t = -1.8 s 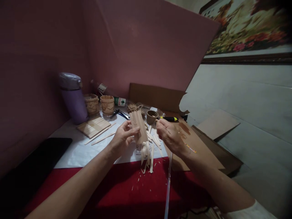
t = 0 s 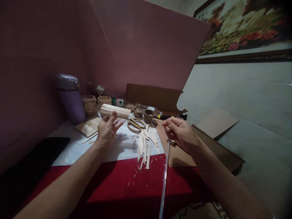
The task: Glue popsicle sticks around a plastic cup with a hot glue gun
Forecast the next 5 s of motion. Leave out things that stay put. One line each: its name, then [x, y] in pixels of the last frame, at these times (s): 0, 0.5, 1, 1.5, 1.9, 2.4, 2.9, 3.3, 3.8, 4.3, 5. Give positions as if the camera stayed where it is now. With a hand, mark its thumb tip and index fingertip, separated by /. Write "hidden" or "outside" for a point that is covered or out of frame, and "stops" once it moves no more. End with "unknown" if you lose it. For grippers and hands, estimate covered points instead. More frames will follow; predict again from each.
clear plastic cup with popsicle sticks glued on: [115, 113] [127, 118] [133, 122] [139, 127] [141, 129] [140, 134] [140, 135] [138, 137] [139, 133] stops
left hand: [118, 111]/[114, 115] [128, 117]/[126, 120] [135, 123]/[134, 126] [138, 129]/[140, 127] [142, 131]/[141, 129] [136, 124]/[136, 127] [138, 127]/[138, 128] [136, 124]/[134, 129] [133, 121]/[133, 126] [137, 130]/[135, 124] [137, 131]/[137, 125]
right hand: [165, 119]/[165, 126] [143, 123]/[144, 130] [148, 124]/[149, 129] [152, 124]/[149, 127] [144, 144]/[138, 126] [140, 151]/[137, 125] [139, 151]/[138, 124] [140, 148]/[136, 128] [144, 139]/[138, 127] [147, 132]/[140, 125] [145, 137]/[139, 125]

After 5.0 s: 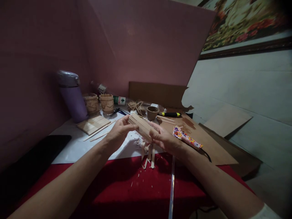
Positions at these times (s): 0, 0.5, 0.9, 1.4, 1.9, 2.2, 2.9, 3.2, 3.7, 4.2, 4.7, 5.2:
clear plastic cup with popsicle sticks glued on: [142, 127] [143, 127] [147, 127] [145, 119] [144, 122] [144, 123] [144, 123] [144, 122] [144, 123] [142, 124] [143, 122] [143, 122]
left hand: [140, 127]/[139, 120] [139, 122]/[140, 124] [144, 127]/[145, 127] [142, 125]/[142, 123] [148, 126]/[146, 124] [148, 128]/[147, 125] [145, 127]/[145, 124] [147, 127]/[146, 123] [150, 128]/[148, 125] [146, 127]/[145, 125] stops
right hand: [149, 132]/[142, 121] [153, 125]/[145, 121] [165, 112]/[153, 116] [148, 127]/[146, 128] [147, 128]/[146, 129] [147, 129]/[146, 131] [155, 121]/[154, 122] [149, 127]/[146, 129] [148, 129]/[147, 131] [155, 121]/[154, 123] [149, 127]/[148, 129] [147, 127]/[147, 130]

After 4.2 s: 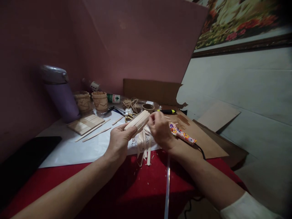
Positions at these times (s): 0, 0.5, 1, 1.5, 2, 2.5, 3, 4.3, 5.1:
left hand: [141, 126]/[140, 123] [140, 124]/[139, 122] [142, 124]/[140, 121] [143, 127]/[142, 125] [144, 128]/[141, 127] [145, 130]/[142, 128] [144, 129]/[141, 126] [144, 131]/[140, 127] [144, 131]/[140, 127]
right hand: [151, 119]/[149, 121] [144, 125]/[144, 128] [142, 126]/[142, 128] [143, 129]/[143, 132] [142, 129]/[143, 131] [147, 130]/[145, 130] [144, 129]/[144, 131] [147, 130]/[146, 129] [146, 131]/[145, 130]

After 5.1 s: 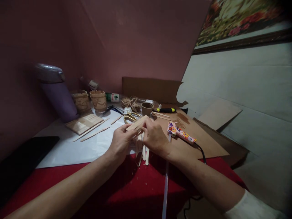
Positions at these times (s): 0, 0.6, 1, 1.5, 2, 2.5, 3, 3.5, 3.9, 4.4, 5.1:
left hand: [141, 130]/[138, 126] [139, 130]/[136, 127] [138, 131]/[137, 128] [138, 132]/[138, 128] [138, 130]/[139, 124] [140, 128]/[137, 124] [142, 128]/[139, 124] [140, 130]/[139, 124] [138, 129]/[138, 123] [138, 129]/[135, 121] [134, 124]/[128, 118]
right hand: [144, 130]/[143, 129] [144, 126]/[141, 128] [145, 131]/[139, 134] [145, 130]/[139, 132] [143, 122]/[142, 126] [141, 126]/[140, 128] [142, 129]/[140, 132] [150, 120]/[150, 122] [144, 126]/[144, 129] [146, 125]/[141, 126] [153, 114]/[154, 121]

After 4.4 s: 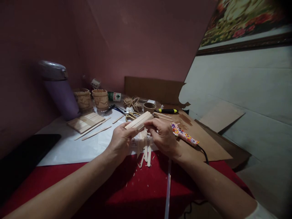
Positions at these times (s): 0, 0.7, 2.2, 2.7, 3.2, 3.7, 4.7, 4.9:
clear plastic cup with popsicle sticks glued on: [139, 122] [137, 122] [139, 129] [139, 130] stops
left hand: [141, 129]/[138, 121] [137, 124]/[131, 118] [140, 127]/[136, 114] [140, 129]/[137, 114] [142, 132]/[138, 115] [140, 130]/[136, 112] stops
right hand: [149, 126]/[144, 127] [156, 114]/[157, 121] [145, 132]/[136, 129] [140, 135]/[135, 135] [138, 134]/[137, 138] [142, 133]/[139, 135] [146, 127]/[147, 132] [144, 132]/[143, 134]

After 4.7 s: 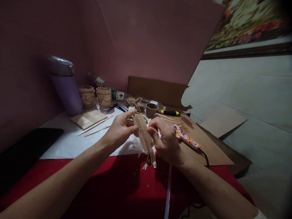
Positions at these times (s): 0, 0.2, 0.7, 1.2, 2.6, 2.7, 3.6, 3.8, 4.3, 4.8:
clear plastic cup with popsicle sticks glued on: [143, 132] [142, 131] [142, 130] [141, 128] [141, 125] [141, 122] [145, 132] [143, 128] [138, 119] [125, 115]
left hand: [145, 128]/[140, 111] [145, 128]/[141, 112] [146, 128]/[145, 111] [145, 125]/[141, 108] [145, 126]/[144, 109] [144, 124]/[141, 107] [149, 126]/[146, 109] [145, 123]/[142, 107] [132, 116]/[132, 101] [125, 114]/[128, 99]
right hand: [149, 127]/[150, 132] [147, 131]/[146, 134] [143, 130]/[142, 135] [146, 131]/[144, 136] [145, 134]/[142, 138] [144, 137]/[142, 141] [150, 127]/[147, 129] [151, 127]/[149, 129] [159, 116]/[161, 119] [153, 120]/[152, 122]

